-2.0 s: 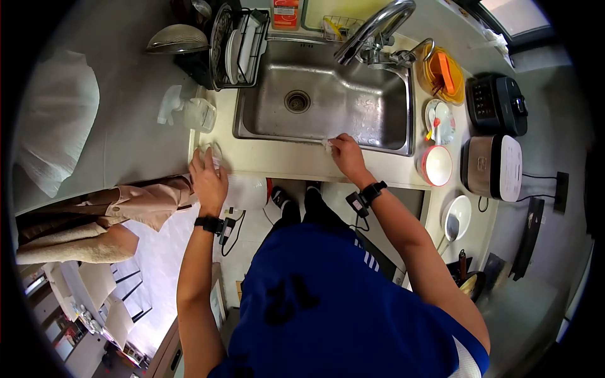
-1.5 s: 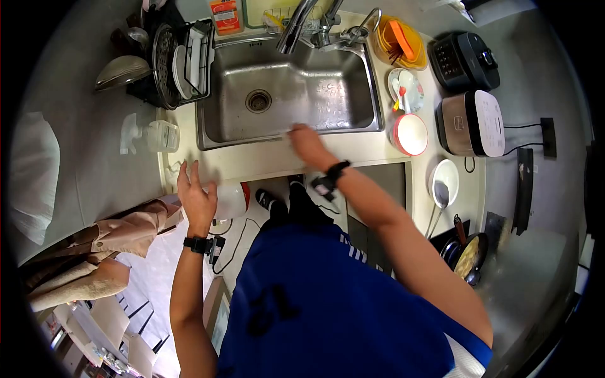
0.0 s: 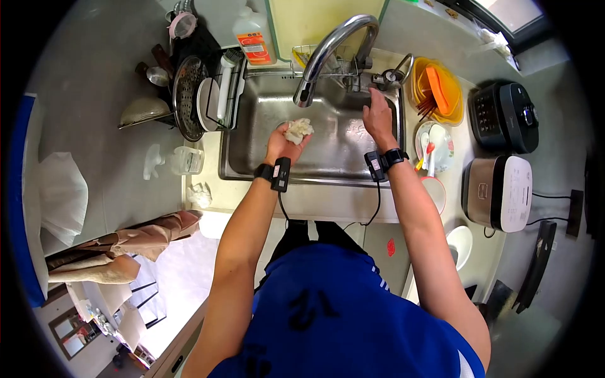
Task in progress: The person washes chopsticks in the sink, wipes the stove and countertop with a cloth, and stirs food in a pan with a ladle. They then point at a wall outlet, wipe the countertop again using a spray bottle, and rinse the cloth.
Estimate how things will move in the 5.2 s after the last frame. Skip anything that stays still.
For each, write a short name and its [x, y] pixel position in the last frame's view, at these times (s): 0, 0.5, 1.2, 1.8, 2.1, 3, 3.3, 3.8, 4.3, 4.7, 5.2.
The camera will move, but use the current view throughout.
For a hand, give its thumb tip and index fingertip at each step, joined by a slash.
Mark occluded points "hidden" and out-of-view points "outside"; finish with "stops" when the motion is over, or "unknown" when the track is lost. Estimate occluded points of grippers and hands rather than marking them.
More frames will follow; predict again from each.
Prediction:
small white cleaning cloth: [299, 129] [301, 123] [299, 129] [298, 129] [301, 125] [290, 136] [288, 133] [270, 123] [251, 87] [242, 41] [243, 22]
left hand: [287, 125]/[298, 119] [290, 117]/[300, 114] [293, 126]/[302, 123] [292, 125]/[303, 124] [286, 122]/[299, 118] [285, 121]/[294, 122] [282, 118]/[287, 125] [261, 112]/[272, 112] [255, 88]/[252, 78] [214, 43]/[245, 34] [218, 29]/[239, 14]
right hand: [368, 107]/[372, 89] [319, 124]/[321, 116] [299, 129]/[300, 128] [299, 125]/[300, 128] [307, 118]/[305, 116] [297, 131]/[293, 129] [360, 105]/[358, 105] [370, 96]/[367, 98] [260, 83]/[252, 68] [258, 15]/[239, 1] [259, 10]/[234, 5]

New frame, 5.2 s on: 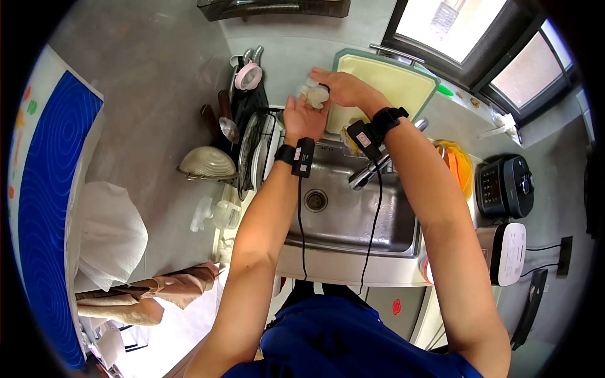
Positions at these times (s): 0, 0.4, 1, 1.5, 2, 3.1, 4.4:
small white cleaning cloth: [316, 95] [316, 92] [317, 90] [316, 91] [316, 91] [324, 193] [340, 212]
left hand: [290, 96]/[313, 86] [303, 87]/[312, 80] [304, 82]/[313, 76] [303, 83]/[313, 76] [305, 83]/[314, 77] [317, 188]/[322, 176] [335, 201]/[346, 198]
right hand: [335, 90]/[311, 75] [335, 91]/[312, 76] [327, 88]/[311, 76] [323, 87]/[311, 77] [326, 89]/[311, 78] [334, 198]/[332, 194] [342, 213]/[341, 199]

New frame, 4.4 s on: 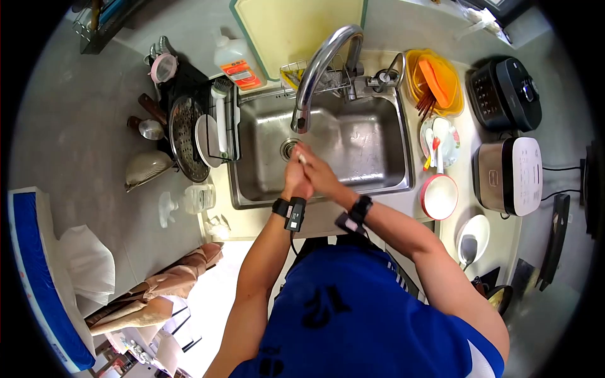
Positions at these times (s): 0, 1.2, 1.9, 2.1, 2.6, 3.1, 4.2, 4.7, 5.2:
small white cleaning cloth: [302, 160] hidden hidden [299, 164] [306, 164] [312, 164] [302, 137] [290, 145] [294, 150]
left hand: [295, 149]/[307, 143] [292, 151]/[305, 144] [291, 157]/[305, 149] [289, 152]/[306, 143] [293, 154]/[309, 145] [300, 153]/[313, 150] [299, 137]/[300, 129] [286, 149]/[291, 141] [288, 146]/[294, 140]
right hand: [302, 161]/[298, 146] [297, 159]/[295, 145] [292, 168]/[286, 155] [299, 166]/[290, 152] [299, 165]/[294, 148] [318, 146]/[318, 133] [336, 131]/[337, 128] [291, 139]/[292, 135] [297, 150]/[293, 149]

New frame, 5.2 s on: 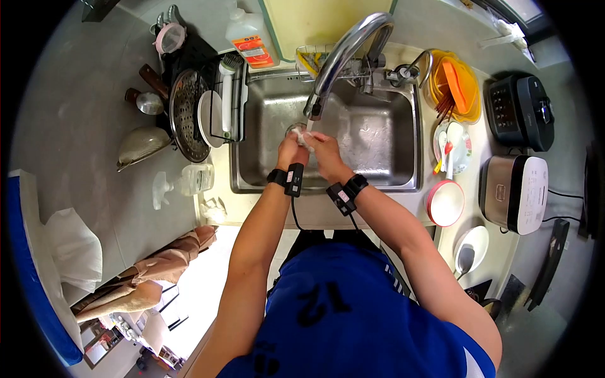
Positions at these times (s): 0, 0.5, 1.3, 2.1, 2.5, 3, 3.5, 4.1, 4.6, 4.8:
left hand: [295, 132]/[302, 126] [292, 126]/[307, 127] [302, 129]/[313, 128] [300, 134]/[308, 136] [287, 127]/[296, 130] [296, 128]/[309, 129] [297, 132]/[303, 132] [290, 128]/[297, 128] [297, 128]/[309, 127] [304, 128]/[315, 128]
right hand: [306, 137]/[301, 136] [300, 140]/[295, 131] [306, 136]/[303, 128] [307, 127]/[300, 136] [292, 132]/[291, 125] [291, 133]/[289, 128] [317, 126]/[315, 126] [321, 127]/[320, 123] [307, 133]/[307, 124] [301, 134]/[298, 129]

